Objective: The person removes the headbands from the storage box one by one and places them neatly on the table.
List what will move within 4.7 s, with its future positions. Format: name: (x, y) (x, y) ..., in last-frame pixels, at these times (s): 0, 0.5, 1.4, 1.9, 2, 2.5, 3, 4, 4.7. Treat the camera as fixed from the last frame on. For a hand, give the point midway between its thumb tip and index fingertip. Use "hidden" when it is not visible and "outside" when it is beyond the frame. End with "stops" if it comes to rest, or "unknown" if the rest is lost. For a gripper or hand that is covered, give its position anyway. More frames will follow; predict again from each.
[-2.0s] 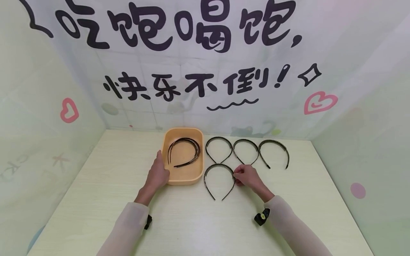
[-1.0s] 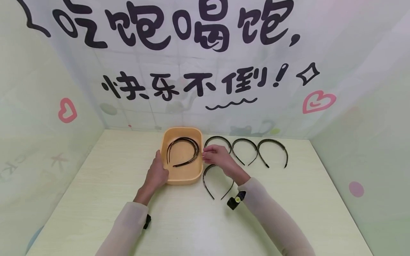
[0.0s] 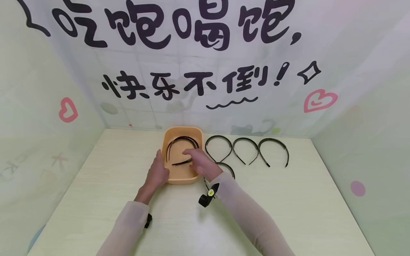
black toothed headband: (183, 150) (181, 145) (184, 150) (185, 148) (186, 148) (185, 148) (191, 151) (201, 150) (214, 155)
right hand: (185, 150) (178, 150) (185, 143) (188, 144) (190, 143) (192, 142) (197, 144) (210, 144) (221, 149)

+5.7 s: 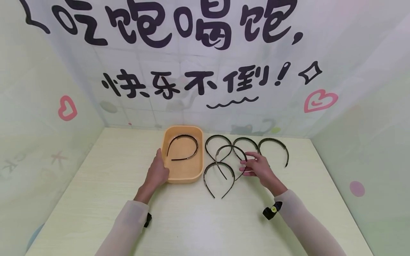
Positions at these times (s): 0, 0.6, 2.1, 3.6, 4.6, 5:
black toothed headband: (231, 161) (239, 166) (252, 180) stops
right hand: (239, 157) (248, 162) (260, 173) (260, 175) (245, 163) (227, 156)

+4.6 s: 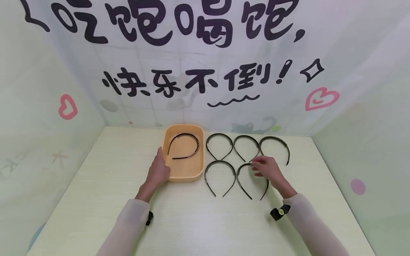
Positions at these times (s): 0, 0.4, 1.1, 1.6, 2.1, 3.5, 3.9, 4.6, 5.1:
right hand: (246, 162) (228, 155) (198, 149) (188, 146) (186, 144) stops

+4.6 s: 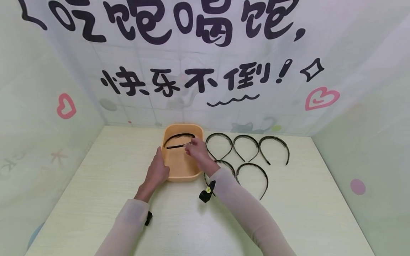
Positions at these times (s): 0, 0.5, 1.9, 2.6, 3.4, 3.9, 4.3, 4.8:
black toothed headband: (179, 141) (180, 143) (178, 149) (180, 147) (196, 149) (211, 151) (224, 153) (232, 159)
right hand: (184, 141) (184, 142) (182, 145) (188, 142) (205, 144) (219, 146) (232, 148) (240, 153)

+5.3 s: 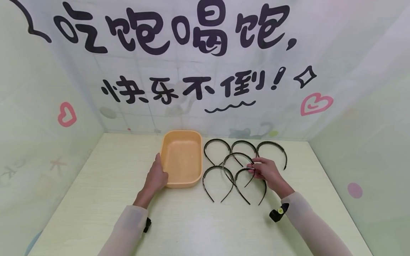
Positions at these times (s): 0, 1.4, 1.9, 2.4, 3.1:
black toothed headband: (239, 169) (261, 174) (269, 176) (276, 179) (282, 181)
right hand: (247, 161) (268, 169) (274, 171) (282, 174) (287, 177)

